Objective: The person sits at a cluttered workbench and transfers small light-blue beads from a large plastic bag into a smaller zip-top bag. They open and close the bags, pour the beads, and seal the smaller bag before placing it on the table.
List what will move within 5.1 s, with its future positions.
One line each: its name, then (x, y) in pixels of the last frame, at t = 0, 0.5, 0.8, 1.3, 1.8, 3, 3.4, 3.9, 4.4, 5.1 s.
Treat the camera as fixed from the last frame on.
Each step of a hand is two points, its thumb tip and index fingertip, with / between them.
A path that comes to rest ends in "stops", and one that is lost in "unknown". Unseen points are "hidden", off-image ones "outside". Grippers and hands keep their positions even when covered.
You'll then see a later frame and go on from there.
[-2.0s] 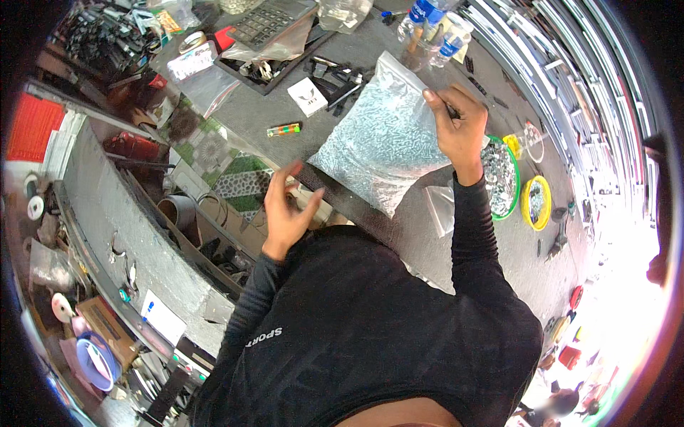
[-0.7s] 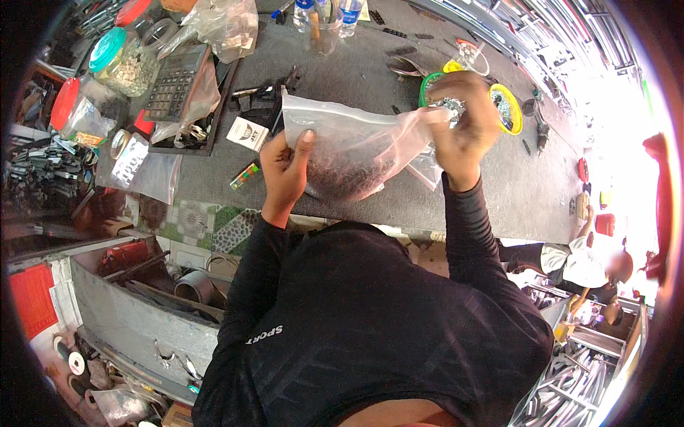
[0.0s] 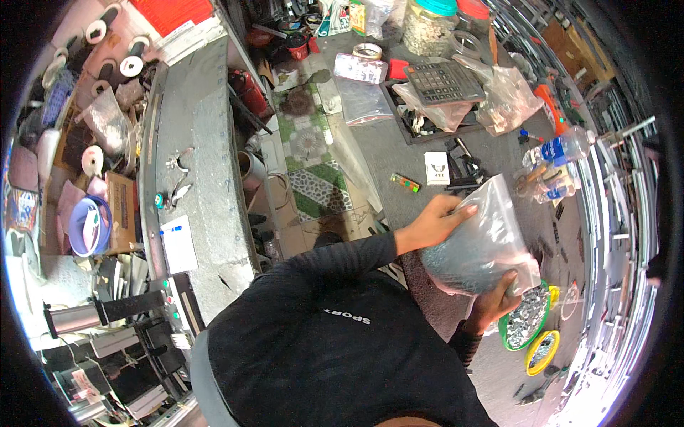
large clear plastic bag of light-blue pieces: (478, 246) (357, 176) (254, 130) (193, 150) (204, 155) (115, 180) (121, 187) (126, 178) (89, 161) (85, 166)
left hand: (474, 209)/(465, 224) (298, 160)/(315, 174) (207, 140)/(224, 151) (173, 169)/(184, 168) (182, 170)/(186, 174) (114, 185)/(111, 198) (121, 195)/(123, 214) (123, 186)/(129, 199) (73, 175)/(75, 189) (85, 166)/(78, 175)
right hand: (509, 272)/(507, 270) (413, 169)/(423, 167) (269, 102)/(276, 110) (183, 120)/(192, 124) (219, 145)/(205, 138) (114, 158)/(118, 159) (120, 174)/(118, 162) (123, 163)/(122, 157) (79, 146)/(81, 138) (86, 162)/(85, 152)

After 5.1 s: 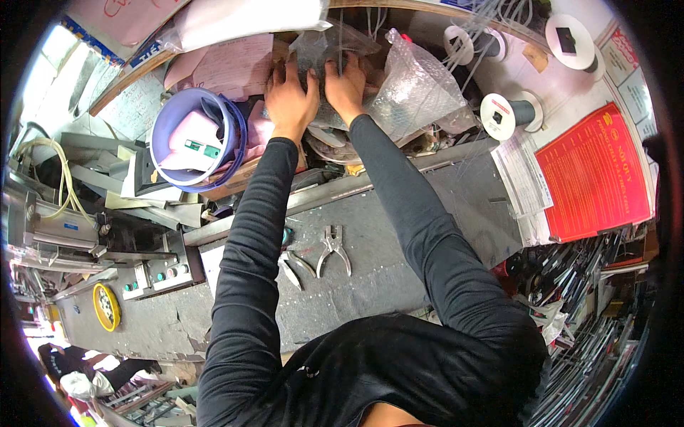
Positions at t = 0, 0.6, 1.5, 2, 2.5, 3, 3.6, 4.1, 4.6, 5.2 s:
large clear plastic bag of light-blue pieces: (321, 56) (320, 77) (318, 90) stops
left hand: (311, 71)/(294, 53) (308, 54)/(290, 45) (289, 361)/(287, 361) (283, 377)/(282, 375) outside outside outside outside outside outside
right hand: (323, 62)/(346, 48) (331, 52)/(337, 48) (333, 217)/(327, 209) (291, 276)/(289, 263) outside outside outside outside outside outside

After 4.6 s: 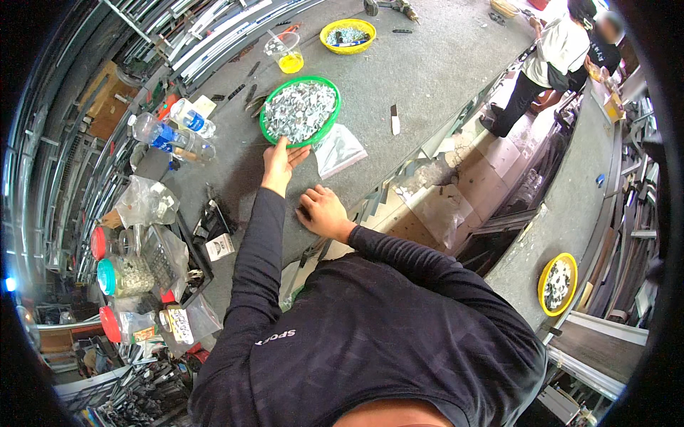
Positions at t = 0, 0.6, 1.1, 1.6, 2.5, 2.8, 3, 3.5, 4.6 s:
green basket of metal parts: (300, 111) (296, 124) (290, 126) (292, 132) stops
small clear zip-top bag: (339, 151) (344, 156) (352, 146) (395, 82) (389, 84) stops
left hand: (284, 135)/(295, 139) (286, 153)/(301, 152) (268, 152)/(280, 153) (275, 173)/(274, 168) (312, 210)/(309, 208) (310, 209)/(304, 206) (307, 209)/(301, 206) (300, 218)/(297, 212) (297, 219)/(294, 220)
right hand: (299, 213)/(306, 206) (339, 172)/(341, 157) (371, 143)/(366, 138) (353, 91)/(357, 87) (338, 142)/(335, 142) (343, 147)/(345, 141) (341, 153)/(346, 143) (336, 162)/(342, 142) (320, 177)/(318, 167)

